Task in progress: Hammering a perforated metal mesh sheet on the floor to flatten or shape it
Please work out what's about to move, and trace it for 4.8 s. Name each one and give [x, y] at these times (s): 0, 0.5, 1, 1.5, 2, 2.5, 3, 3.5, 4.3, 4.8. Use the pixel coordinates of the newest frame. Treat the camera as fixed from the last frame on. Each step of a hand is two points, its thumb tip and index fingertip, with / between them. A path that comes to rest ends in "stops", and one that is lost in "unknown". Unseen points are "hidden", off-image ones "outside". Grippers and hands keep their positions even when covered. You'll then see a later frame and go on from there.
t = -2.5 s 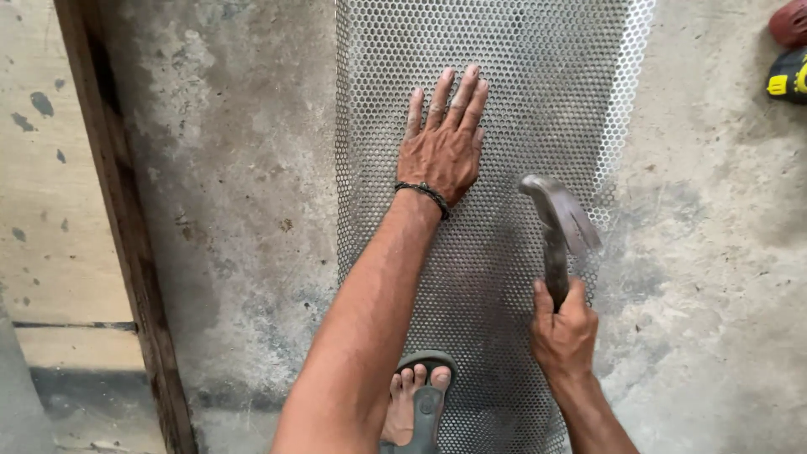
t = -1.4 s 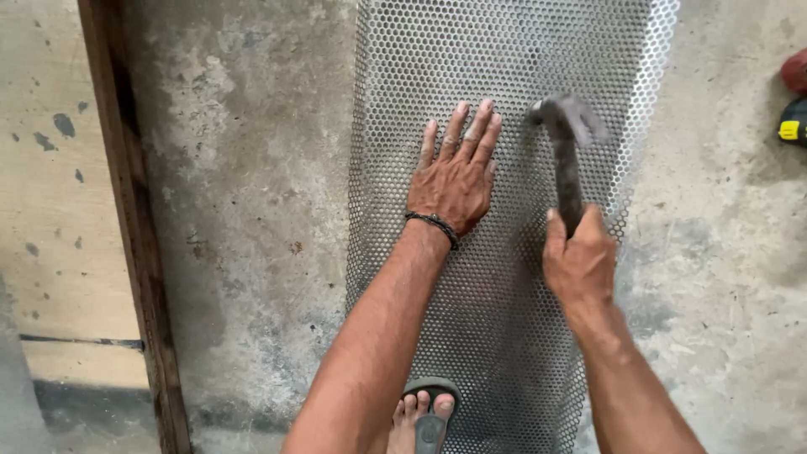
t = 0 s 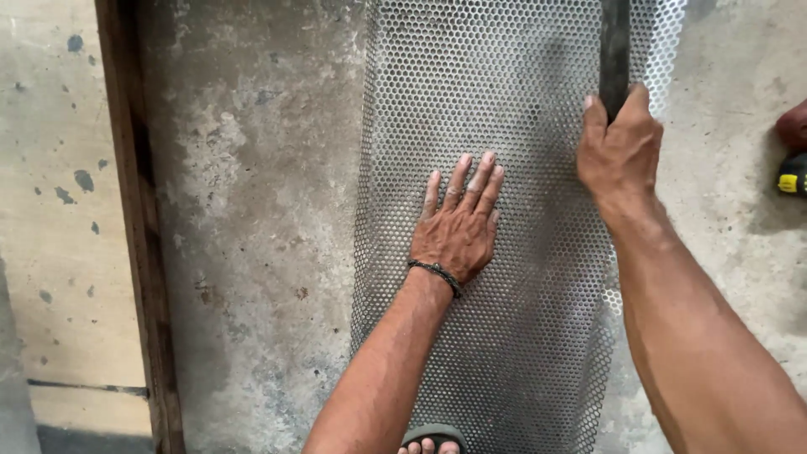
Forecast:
claw hammer with dark handle: [614, 44] [618, 49] [604, 111] [590, 166] [580, 220] [567, 263] [555, 322] [543, 370] [548, 408] [574, 364]
right hand: [617, 90]/[597, 101] [603, 97]/[619, 102] [579, 164]/[597, 170] [572, 217]/[586, 219] [568, 264]/[579, 270] [550, 307]/[566, 311] [546, 363]/[558, 374] [537, 408]/[544, 412] [536, 451]/[548, 447] [551, 406]/[559, 409]

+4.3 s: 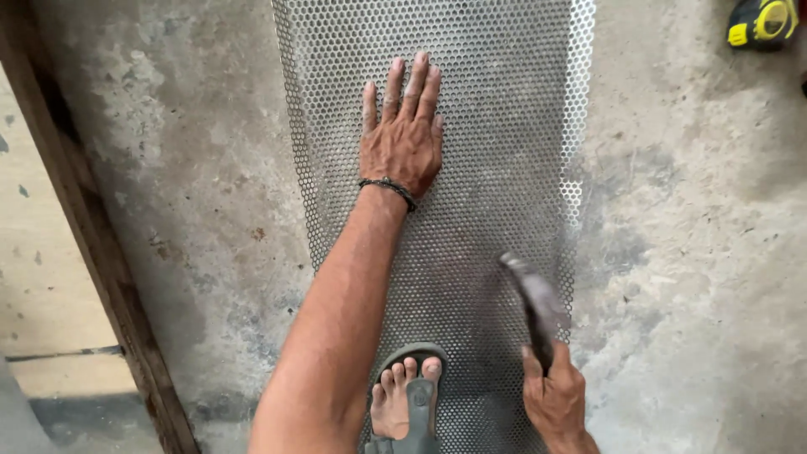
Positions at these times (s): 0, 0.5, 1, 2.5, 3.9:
claw hammer with dark handle: [536, 310] [554, 259] [553, 187] outside [587, 137]
left hand: [437, 115]/[433, 67] [436, 114]/[431, 65] [437, 111]/[430, 61] [441, 101]/[435, 50] [440, 102]/[435, 55]
right hand: [527, 352]/[539, 347] [535, 303]/[544, 306] [533, 238]/[550, 240] outside [551, 196]/[568, 199]

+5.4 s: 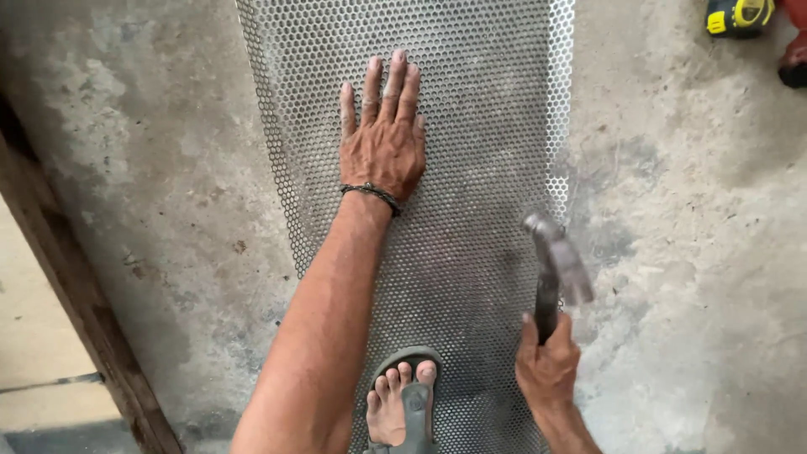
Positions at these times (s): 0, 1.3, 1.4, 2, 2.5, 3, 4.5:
claw hammer with dark handle: [550, 275] [539, 368] [540, 375] [528, 308] [480, 187] [475, 64] [488, 212]
left hand: [419, 116]/[412, 68] [423, 118]/[416, 69] [422, 120]/[415, 70] [475, 265]/[461, 215] [473, 259]/[466, 210] [478, 257]/[468, 207] [459, 264]/[419, 220]
right hand: [527, 319]/[538, 323] [524, 406]/[540, 400] [523, 415]/[539, 408] [519, 355]/[530, 351] [486, 230]/[502, 226] [476, 115]/[495, 131] [487, 258]/[505, 246]

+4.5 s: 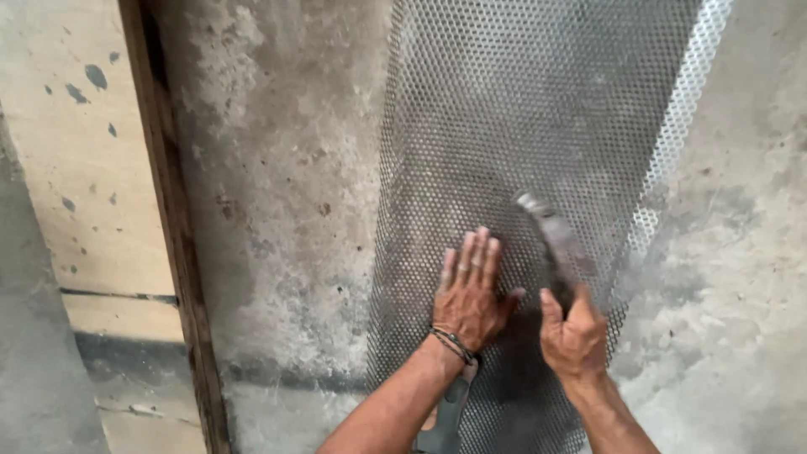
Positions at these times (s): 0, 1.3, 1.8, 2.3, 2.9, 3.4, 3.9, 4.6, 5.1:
claw hammer with dark handle: [560, 252] [513, 266] [523, 252] [530, 247] [564, 290] [696, 332] outside [791, 373] [672, 351]
perforated metal mesh sheet: [520, 183] [520, 183] [520, 183] [520, 183] [520, 183] [520, 183] [490, 166] [556, 165] [543, 190]
left hand: [519, 294]/[491, 244] [513, 309]/[459, 245] [511, 307]/[456, 243] [511, 306]/[454, 243] [513, 305]/[453, 248] [406, 314]/[345, 284] [356, 279]/[348, 271] [407, 305]/[391, 291] [416, 318]/[401, 296]
right hand: [549, 296]/[568, 289] [509, 303]/[525, 303] [516, 290]/[533, 290] [524, 285]/[540, 287] [553, 326]/[569, 326] [711, 389]/[710, 382] [780, 366]/[774, 368] [765, 396]/[764, 392] [636, 398]/[640, 389]

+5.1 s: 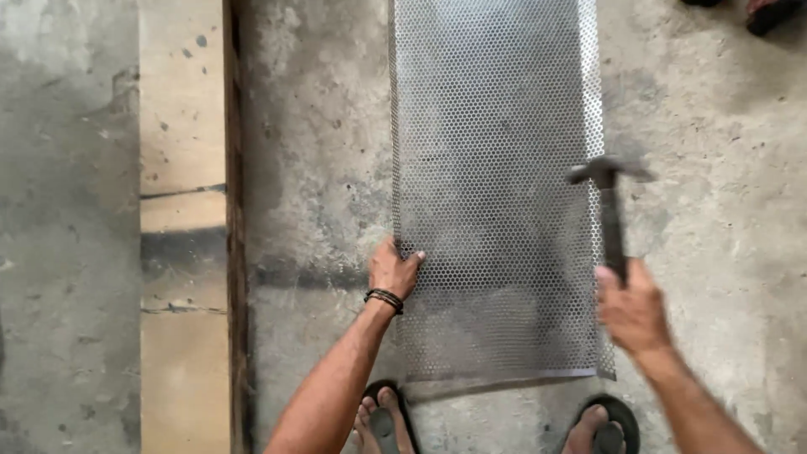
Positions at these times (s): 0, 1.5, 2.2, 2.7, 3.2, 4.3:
claw hammer with dark handle: [610, 221] outside outside outside outside [620, 149]
perforated metal mesh sheet: [497, 158] [515, 68] [515, 68] [515, 68] [515, 68] [517, 160]
left hand: [418, 256]/[406, 246] [504, 157]/[488, 121] [501, 161]/[486, 132] [500, 162]/[483, 128] [502, 165]/[486, 132] [437, 228]/[402, 216]
right hand: [602, 271]/[607, 270] [510, 34]/[530, 51] outside outside outside [614, 191]/[629, 200]

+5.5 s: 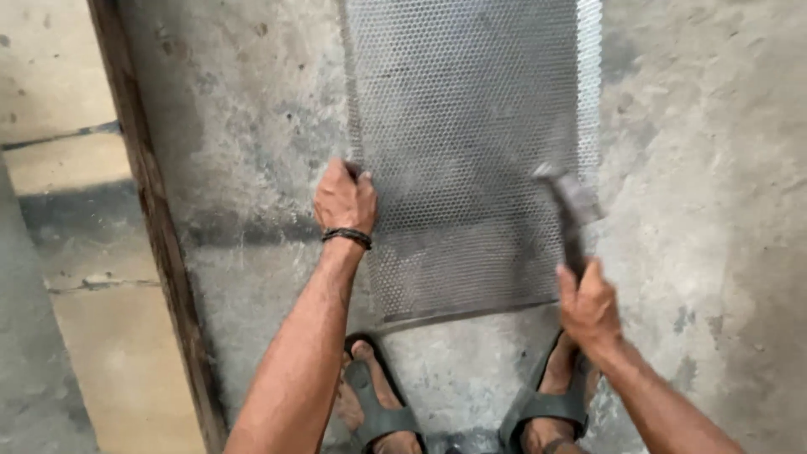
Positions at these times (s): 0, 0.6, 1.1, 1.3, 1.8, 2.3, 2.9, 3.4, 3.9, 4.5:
claw hammer with dark handle: [570, 231] [565, 282] [563, 313] [560, 293] [561, 225] [568, 139] [582, 5] outside outside outside
perforated metal mesh sheet: [472, 113] [466, 115] [461, 126] [463, 122] [460, 111] [462, 69] [465, 44] [460, 34] [461, 32] [468, 43]
left hand: [366, 174]/[358, 175] [354, 170]/[345, 172] [347, 166]/[339, 168] [347, 166]/[339, 168] [344, 164]/[337, 167] [344, 155]/[334, 159] [344, 144]/[336, 149] [340, 143]/[330, 148] [340, 153]/[331, 154] [353, 155]/[343, 159]
right hand: [563, 268]/[578, 267] [585, 325]/[597, 317] [590, 340]/[600, 328] [587, 323]/[599, 313] [583, 251]/[603, 248] [583, 169]/[604, 170] [599, 44]/[618, 54] outside outside outside

